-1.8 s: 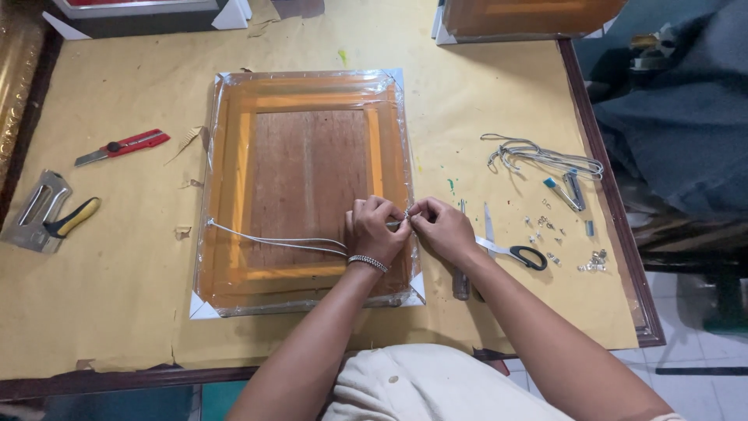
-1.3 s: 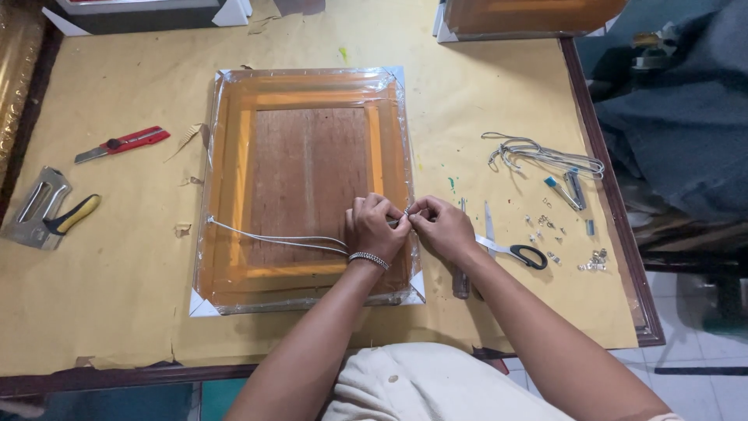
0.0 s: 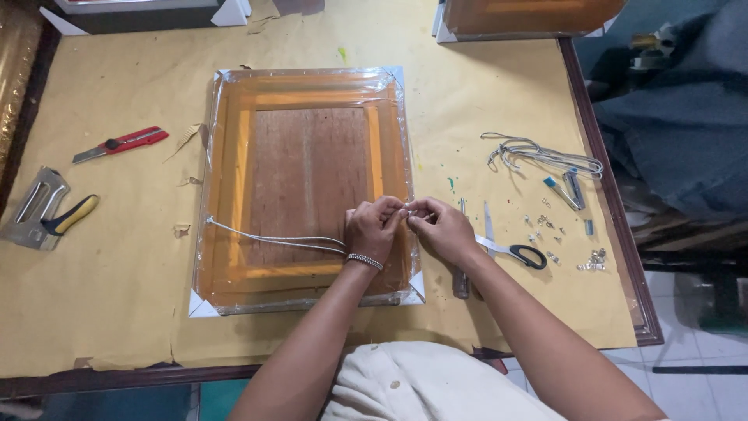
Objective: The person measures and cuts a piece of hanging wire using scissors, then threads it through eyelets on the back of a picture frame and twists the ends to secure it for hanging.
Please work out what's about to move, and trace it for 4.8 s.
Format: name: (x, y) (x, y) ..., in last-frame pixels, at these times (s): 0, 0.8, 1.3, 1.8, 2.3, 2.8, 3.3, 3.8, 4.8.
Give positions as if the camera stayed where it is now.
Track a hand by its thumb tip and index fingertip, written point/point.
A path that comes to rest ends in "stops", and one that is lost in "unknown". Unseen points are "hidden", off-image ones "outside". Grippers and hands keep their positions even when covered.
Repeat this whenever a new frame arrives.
right hand: (411, 217)/(409, 209) (417, 212)/(412, 211) (419, 213)/(410, 210) (417, 214)/(409, 210) (417, 216)/(409, 211) (416, 217)/(408, 211) (414, 210)/(407, 206) (409, 211)/(416, 208) (427, 216)/(422, 205)

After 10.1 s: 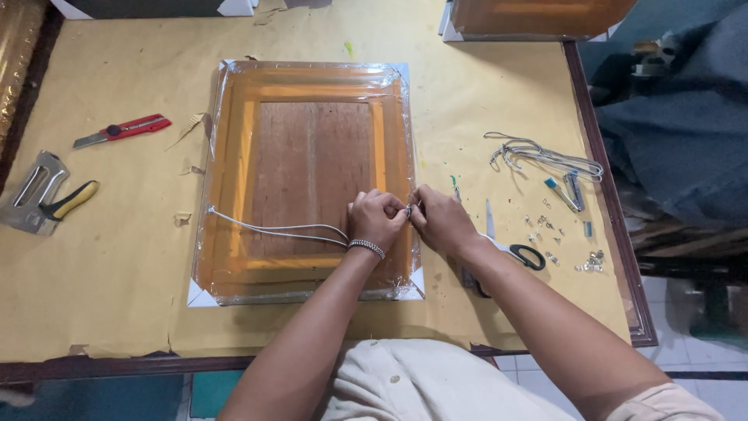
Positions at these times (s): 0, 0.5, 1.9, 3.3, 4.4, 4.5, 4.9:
white hanging cord: (312, 226) (312, 226) (321, 212) (326, 232) (339, 259) (341, 257) (306, 228)
left hand: (403, 213)/(401, 212) (402, 213)/(400, 212) (387, 231)/(381, 203) (340, 255)/(320, 238) (348, 314)/(324, 270) (348, 316)/(326, 268) (372, 236)/(364, 235)
right hand: (413, 208)/(416, 205) (413, 207)/(417, 207) (466, 217)/(463, 227) (405, 227)/(405, 217) (404, 215)/(397, 210) (404, 212)/(398, 209) (409, 205)/(404, 201)

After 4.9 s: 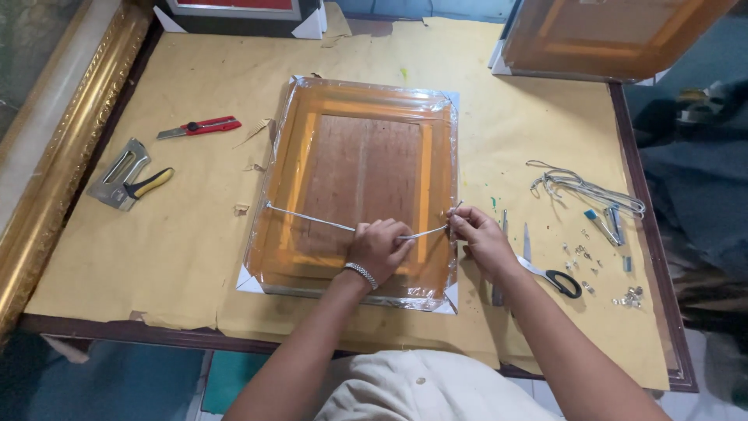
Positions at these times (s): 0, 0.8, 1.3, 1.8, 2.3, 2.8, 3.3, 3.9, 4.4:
left hand: (413, 243)/(406, 241) (427, 225)/(430, 221) (440, 225)/(436, 218) (445, 216)/(439, 207) (440, 221)/(441, 210) (436, 244)/(435, 230) (439, 253)/(423, 250) (436, 251)/(421, 251) (437, 244)/(425, 247)
right hand: (451, 219)/(446, 214) (440, 232)/(433, 227) (449, 227)/(441, 217) (453, 241)/(453, 202) (448, 229)/(449, 231) (467, 221)/(474, 226) (466, 217)/(470, 224) (474, 221)/(478, 229) (457, 218)/(449, 227)

